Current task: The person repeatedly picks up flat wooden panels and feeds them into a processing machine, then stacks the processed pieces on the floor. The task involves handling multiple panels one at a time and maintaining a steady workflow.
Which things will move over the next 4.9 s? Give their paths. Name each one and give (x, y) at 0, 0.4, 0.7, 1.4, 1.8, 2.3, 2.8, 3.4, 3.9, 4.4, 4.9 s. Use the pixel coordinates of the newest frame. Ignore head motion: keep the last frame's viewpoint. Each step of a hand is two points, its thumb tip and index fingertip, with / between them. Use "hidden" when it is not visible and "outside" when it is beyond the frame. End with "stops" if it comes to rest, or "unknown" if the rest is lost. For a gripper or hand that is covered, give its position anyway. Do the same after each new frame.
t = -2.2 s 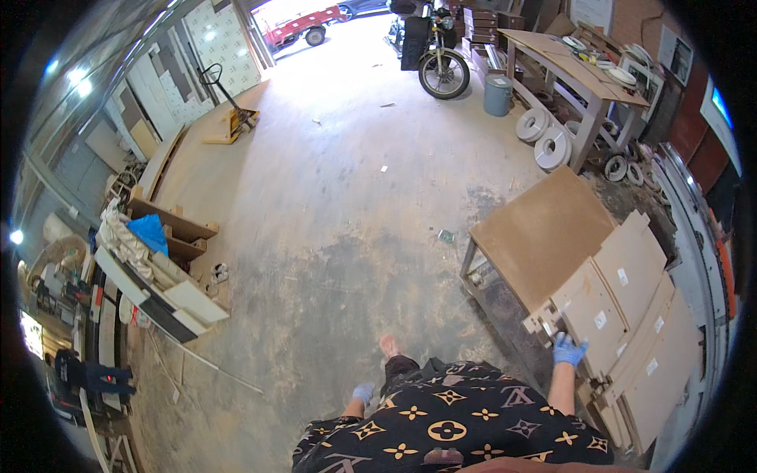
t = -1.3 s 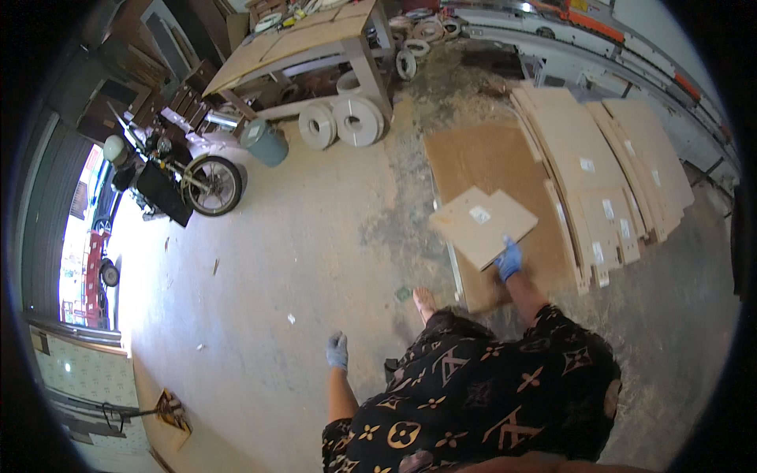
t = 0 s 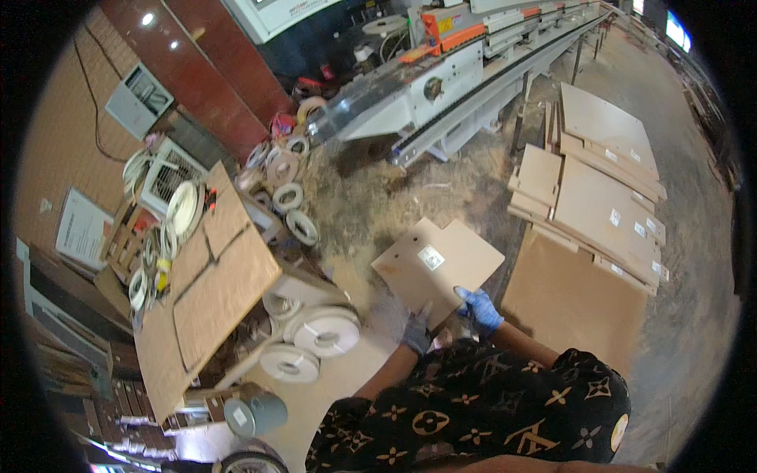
small notched wooden panel: (436, 267) (394, 153) (390, 100) (414, 67) (429, 62) (452, 57) (496, 17) (496, 17) (496, 17) hidden hidden
large drilled panel with corner label: (606, 128) (606, 128) (606, 128) (606, 128) (606, 128) (606, 128) (597, 131) (575, 158) (521, 137) (420, 112) (401, 100)
left hand: (429, 305)/(432, 301) (384, 209)/(387, 211) (385, 141)/(385, 143) (406, 94)/(412, 98) (419, 86)/(426, 89) (434, 70)/(439, 75) (465, 103)/(470, 106) (484, 138)/(486, 139) (466, 123)/(470, 128) (365, 170)/(368, 173) (361, 144)/(372, 148)
right hand: (457, 291)/(452, 287) (447, 229)/(443, 226) (479, 211)/(476, 211) (529, 159)/(529, 163) (527, 157)/(526, 161) (558, 194)/(558, 197) (564, 162)/(567, 169) (550, 166)/(547, 171) (567, 177)/(563, 179) (472, 119)/(466, 125) (449, 100)/(446, 106)

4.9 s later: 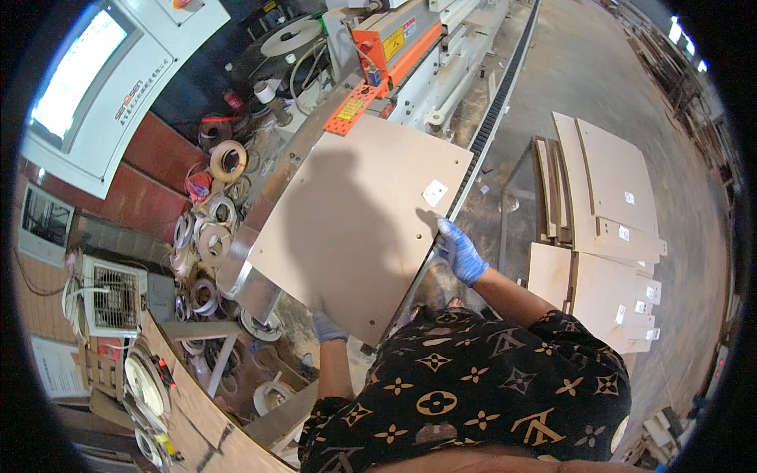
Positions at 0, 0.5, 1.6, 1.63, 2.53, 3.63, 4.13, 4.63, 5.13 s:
large drilled panel with corner label: (358, 222) (384, 185) (561, 46) stops
large drilled wooden panel: (617, 177) (617, 177) (598, 186) (592, 198) (494, 225) (386, 182) (414, 138) (523, 27) (523, 27)
medium square wooden panel: (603, 296) (603, 296) (603, 296) (603, 296) (603, 296) (603, 296) (603, 296) (593, 314) (608, 311)
left hand: (315, 292)/(329, 282) (332, 253)/(349, 243) (451, 224)/(441, 207) (462, 228)/(455, 211) (419, 245)/(425, 245) (347, 222)/(364, 216) (373, 162)/(383, 167) (412, 209)/(411, 200) (480, 239)/(481, 227)
right hand: (441, 223)/(429, 215) (458, 174)/(444, 175) (579, 228)/(583, 230) (574, 232)/(578, 235) (571, 254)/(567, 259) (425, 237)/(455, 218) (468, 202)/(484, 188) (582, 345)/(584, 355) (605, 333)/(600, 328)

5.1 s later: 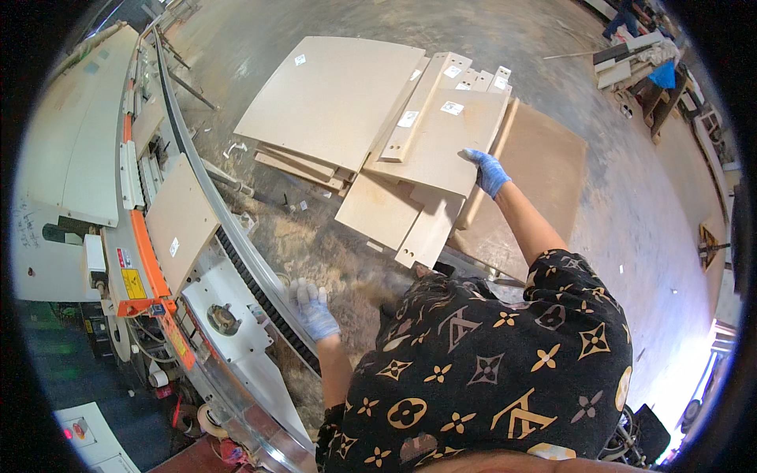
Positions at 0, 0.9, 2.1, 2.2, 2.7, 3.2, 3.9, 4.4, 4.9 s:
medium square wooden panel: (444, 142) (302, 268) (214, 312) (213, 302) (114, 174) stops
long wooden strip with white label: (431, 232) (431, 232) (431, 232) (431, 232) (431, 232) (453, 182) (360, 237) (321, 314) (302, 290)
long wooden strip with orange label: (494, 156) (494, 156) (494, 156) (494, 156) (494, 156) (494, 156) (502, 168) (505, 169) (317, 236)
left hand: (302, 290)/(294, 281) (317, 330)/(315, 320) (225, 331)/(228, 315) (216, 320)/(221, 306) (240, 280)/(238, 273) (409, 274)/(392, 246) (245, 344)/(242, 332) (254, 339)/(253, 344) (252, 329)/(253, 326)
right hand: (468, 152)/(461, 155) (369, 175)/(359, 181) (386, 222)/(377, 224) (402, 217)/(392, 219) (472, 217)/(480, 208) (453, 193)/(467, 178) (481, 216)/(468, 204) (498, 197)/(486, 181) (283, 249)/(273, 232)

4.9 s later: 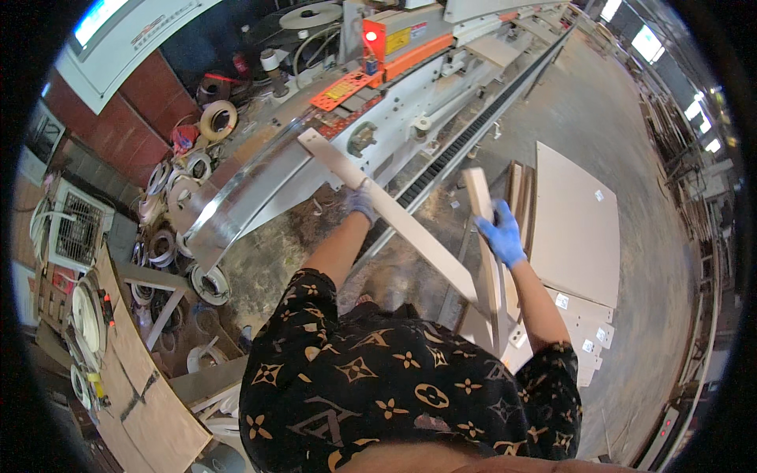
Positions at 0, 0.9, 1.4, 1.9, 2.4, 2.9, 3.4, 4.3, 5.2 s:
long wooden strip with white label: (408, 227) (389, 165) (397, 133) (397, 113) (417, 110) (443, 117) (545, 67) stops
long wooden strip with orange label: (491, 254) (406, 166) (409, 147) (407, 133) (426, 126) (447, 123) (529, 58) stops
pair of short drilled wooden slats: (560, 338) (560, 338) (560, 338) (560, 338) (560, 338) (560, 338) (560, 338) (570, 320) (532, 254)
left hand: (363, 176)/(362, 174) (369, 153)/(366, 155) (362, 144)/(358, 147) (371, 140)/(367, 143) (384, 131)/(381, 134) (405, 111)/(400, 112) (429, 182)/(427, 161) (418, 206)/(420, 175) (459, 248)/(462, 241)
right hand: (476, 221)/(486, 208) (383, 148)/(387, 147) (377, 136)/(380, 138) (383, 138)/(384, 142) (396, 123)/(396, 129) (416, 102)/(418, 104) (502, 205)/(506, 198) (519, 335)/(538, 308) (464, 256)/(486, 223)

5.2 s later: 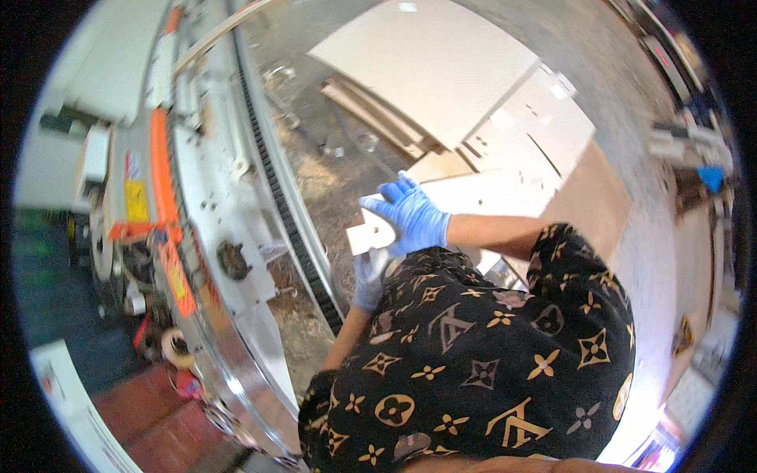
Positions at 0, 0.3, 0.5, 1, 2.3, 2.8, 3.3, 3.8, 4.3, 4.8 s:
pair of short drilled wooden slats: (438, 203) (364, 242) (316, 253) (293, 265) (272, 229) (282, 182) outside stops
drilled wooden slat with curved end: (506, 116) (506, 116) (506, 116) (506, 116) (506, 116) (506, 116) (506, 116) (522, 102) (517, 130) (530, 173)
left hand: (381, 252)/(375, 234) (311, 262)/(311, 248) (265, 285)/(270, 271) (269, 276)/(270, 269) (235, 257)/(238, 251) (219, 212)/(224, 204) (260, 197)/(263, 193) (336, 239)/(312, 220) (330, 238)/(307, 222) (329, 233)/(307, 218)
right hand: (392, 248)/(368, 202) (335, 284)/(295, 256) (290, 296)/(254, 279) (242, 278)/(223, 255) (240, 235)/(242, 232) (227, 192)/(228, 188) (281, 148)/(275, 133) (507, 144)/(492, 121) (500, 166)/(480, 133) (492, 214)/(464, 188)

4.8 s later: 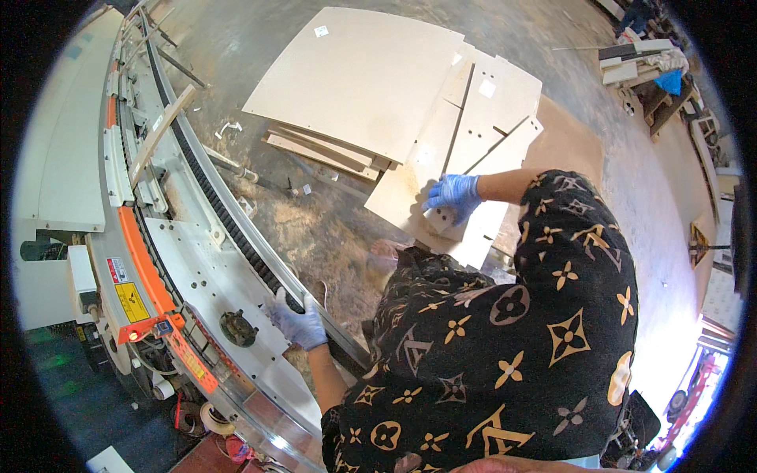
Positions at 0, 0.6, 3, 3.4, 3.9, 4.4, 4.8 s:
drilled wooden slat with curved end: (485, 171) (460, 209) (274, 320) (277, 334) (262, 344) (252, 323) (232, 281)
straight drilled wooden slat: (475, 118) (477, 108) (249, 339) (246, 334) (212, 345) (185, 324) (187, 274)
left hand: (306, 297)/(281, 290) (391, 158)/(391, 162) (246, 355)/(247, 339) (254, 342)/(253, 338) (239, 356)/(241, 345) (224, 341)/(227, 331) (208, 302)/(212, 287)
right hand: (458, 226)/(423, 210) (441, 168)/(420, 151) (220, 352)/(197, 326) (252, 311)/(250, 301) (236, 325)/(239, 316) (219, 308)/(224, 304) (201, 267)/(204, 254)

